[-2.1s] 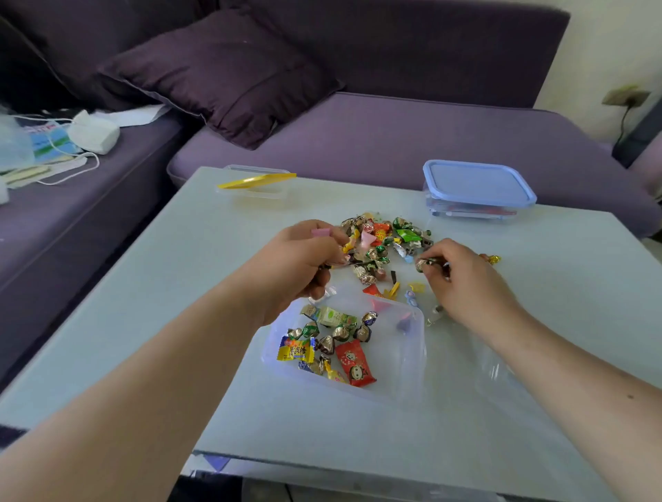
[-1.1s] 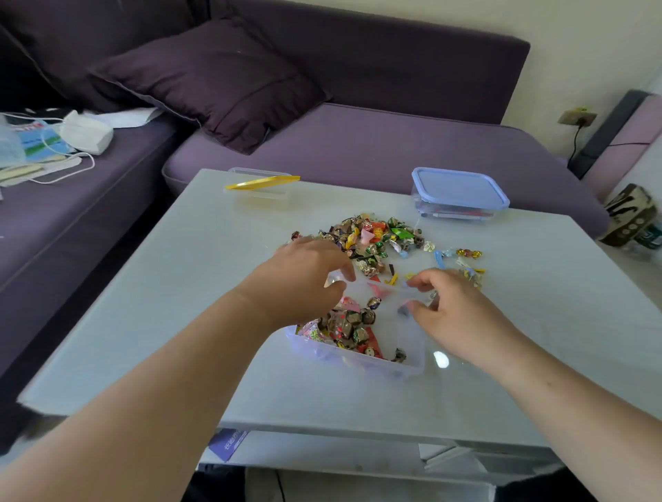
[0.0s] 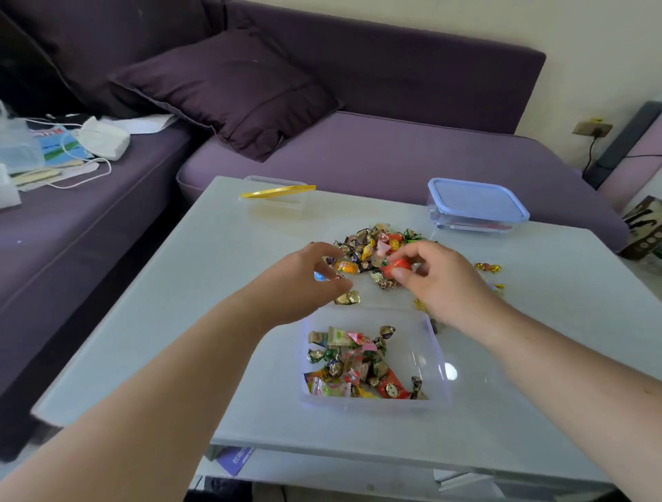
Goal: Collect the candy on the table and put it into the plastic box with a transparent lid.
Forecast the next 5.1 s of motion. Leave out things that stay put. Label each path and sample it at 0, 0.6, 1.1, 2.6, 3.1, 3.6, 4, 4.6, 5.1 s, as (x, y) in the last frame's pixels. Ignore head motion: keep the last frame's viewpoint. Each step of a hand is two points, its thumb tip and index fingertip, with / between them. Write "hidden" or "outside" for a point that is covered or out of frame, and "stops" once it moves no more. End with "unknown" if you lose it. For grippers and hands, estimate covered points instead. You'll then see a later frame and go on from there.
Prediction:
small red candy packet: (398, 267) (284, 271) hidden hidden hidden hidden (360, 338) stops
handful of dark foil candies: hidden hidden (348, 285) (309, 246) (351, 261) (340, 301) (330, 335) hidden hidden
brown wrapped candy: hidden hidden hidden (394, 286) (389, 283) (407, 311) (398, 341) stops
left hand: (353, 279)/(347, 255) (268, 280)/(277, 280) (282, 261)/(289, 272) (319, 224)/(320, 231) (376, 268)/(365, 284) (392, 322)/(370, 323) (286, 273)/(297, 272) (294, 283)/(316, 266) (319, 279)/(332, 258)
right hand: (391, 270)/(390, 261) (341, 292)/(327, 267) (340, 297)/(338, 290) (380, 300)/(381, 280) (385, 292)/(379, 283) (401, 309)/(391, 292) (355, 273)/(344, 261) (327, 281)/(318, 259) (347, 278)/(345, 265)

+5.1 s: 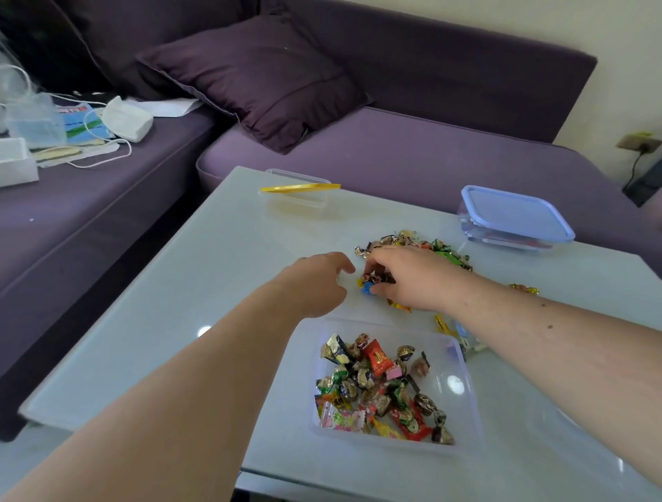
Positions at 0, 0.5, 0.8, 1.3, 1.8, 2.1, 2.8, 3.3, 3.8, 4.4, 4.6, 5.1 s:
clear lilac plastic box: (395, 385) (395, 385) (395, 385) (395, 385) (395, 385) (395, 385) (395, 385) (401, 392) (397, 361) (402, 342) (415, 342) (428, 346)
blue dotted candy: (367, 288) (367, 288) (367, 288) (367, 288) (367, 288) (332, 294) (422, 399) stops
left hand: (338, 287)/(353, 265) (373, 301)/(362, 281) (361, 293)/(347, 285) (342, 294)/(352, 280) (339, 316)/(346, 284) (334, 297)/(337, 292) (382, 306)/(387, 311) (341, 372)/(364, 324) (315, 334)/(360, 296) (334, 302)/(365, 288) (354, 294)/(379, 290) (381, 293)/(401, 284)
right hand: (368, 289)/(366, 274) (373, 285)/(363, 265) (392, 264)/(379, 254) (364, 290)/(358, 275) (375, 265)/(371, 257) (395, 269)/(394, 258) (451, 407)/(435, 380) (528, 413)/(511, 380) (504, 389)/(485, 342) (480, 358)/(471, 333) (518, 330)/(501, 317) (527, 292)/(524, 289)

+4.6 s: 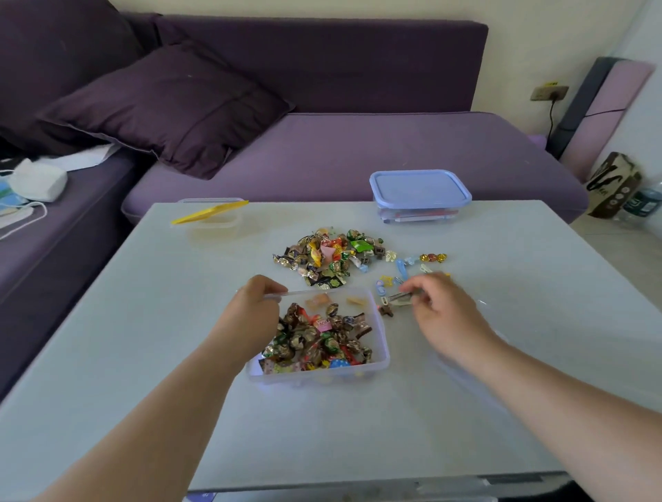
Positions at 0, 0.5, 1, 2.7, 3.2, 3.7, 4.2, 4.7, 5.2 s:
clear lilac plastic box: (319, 333) (327, 334) (312, 357) (312, 357) (312, 357) (312, 357) (305, 362) (285, 359) (267, 345)
orange candy packet: (318, 301) (318, 301) hidden (309, 291) (312, 290) (317, 291) (291, 300) (245, 346) (245, 346)
left hand: (261, 303)/(283, 293) (283, 296)/(303, 283) (315, 247)/(326, 273) unknown
right hand: (418, 298)/(400, 290) (436, 259)/(435, 258) (306, 272)/(297, 258) (311, 297)/(301, 287) (323, 291)/(310, 289) (325, 300)/(321, 288) (308, 309)/(305, 296) (301, 350)/(297, 349) (334, 278)/(326, 264)

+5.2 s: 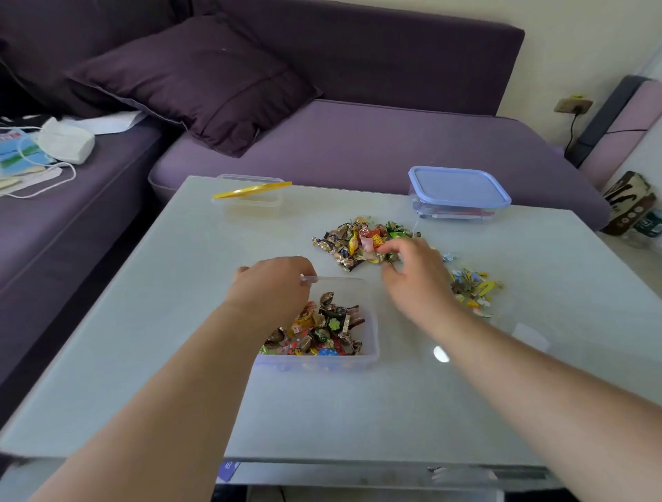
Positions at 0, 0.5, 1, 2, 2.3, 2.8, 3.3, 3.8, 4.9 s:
clear lilac plastic box: (316, 326) (344, 326) (343, 324) (340, 327) (341, 325) (342, 326) (342, 326) (342, 326) (353, 336)
green foil candy: (386, 261) (386, 260) (384, 268) (376, 324) (376, 324) (376, 324) hidden hidden hidden
left hand: (300, 274)/(313, 275) (333, 273)/(337, 281) (330, 274)/(334, 286) (318, 275)/(331, 282) (320, 275)/(329, 283) (324, 276)/(328, 287) (323, 274)/(324, 287) (323, 273)/(321, 289) (331, 287)/(330, 294)
right hand: (384, 266)/(377, 251) (376, 268)/(377, 248) (378, 269)/(377, 263) (402, 266)/(401, 248) (396, 260)/(399, 253) (381, 264)/(373, 255) (345, 282)/(341, 272) (350, 273)/(337, 258) (377, 245)/(381, 235)

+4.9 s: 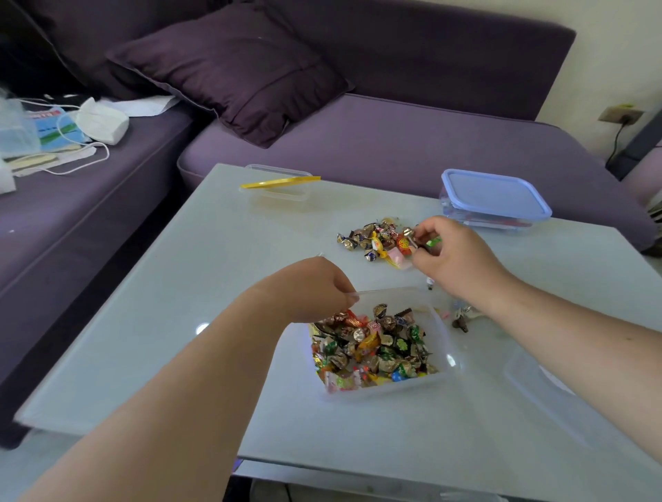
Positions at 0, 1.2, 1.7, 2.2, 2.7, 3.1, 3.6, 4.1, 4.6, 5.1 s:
clear lilac plastic box: (378, 344) (385, 342) (385, 342) (385, 342) (385, 342) (385, 342) (405, 341) stops
pale pink candy packet: (398, 258) hidden hidden (402, 263) (396, 263) (398, 262) (409, 298) (403, 367) stops
yellow wrapped candy: (379, 246) (377, 249) (374, 230) (383, 272) (398, 311) (410, 345) stops
dark gold foil candy: hidden hidden hidden hidden (354, 252) (354, 252) (354, 252) (354, 252) (370, 255) (361, 254)
left hand: (356, 289)/(354, 296) (343, 267)/(355, 253) (360, 228)/(375, 228) (377, 256)/(393, 271) (398, 322)/(419, 327) (338, 303)/(353, 280) (343, 291)/(364, 294) (339, 263)/(354, 254) (349, 268)/(376, 249) (370, 280)/(373, 260)
right hand: (409, 250)/(413, 239) (374, 260)/(365, 248) (352, 237)/(353, 209) (397, 272)/(395, 263) (396, 266)/(392, 255) (398, 267)/(392, 260) (414, 296)/(403, 282) (416, 306)/(405, 292) (400, 252)/(388, 218) (376, 262)/(365, 243)

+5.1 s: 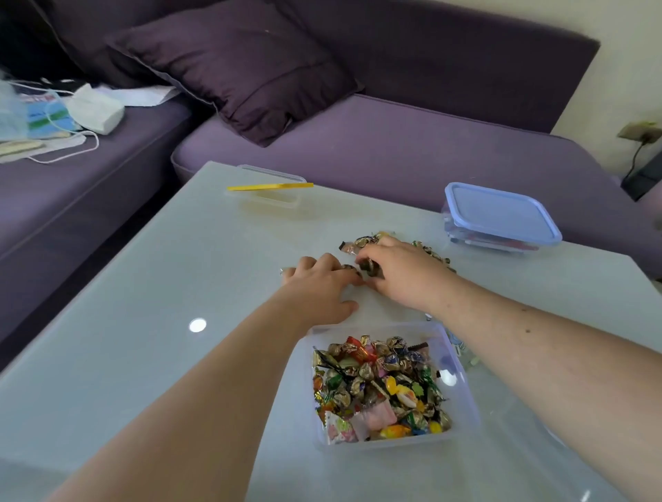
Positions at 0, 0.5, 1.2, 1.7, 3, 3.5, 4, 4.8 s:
green and gold foil candies: (370, 268) (413, 263) (466, 340) hidden hidden hidden hidden hidden
dark gold foil candy: (350, 270) (349, 287) (310, 271) hidden hidden hidden hidden hidden
left hand: (357, 300)/(362, 277) (349, 289)/(357, 274) (325, 281)/(325, 273) (340, 390)/(330, 336) (394, 360)/(382, 333) (321, 347)/(321, 317) (343, 301)/(349, 283) (346, 256)/(354, 251)
right hand: (366, 280)/(355, 258) (398, 267)/(398, 260) (458, 346)/(454, 332) (461, 399)/(442, 389) (514, 371)/(486, 355) (501, 364)/(485, 348) (488, 321)/(478, 321) (397, 266)/(379, 236)

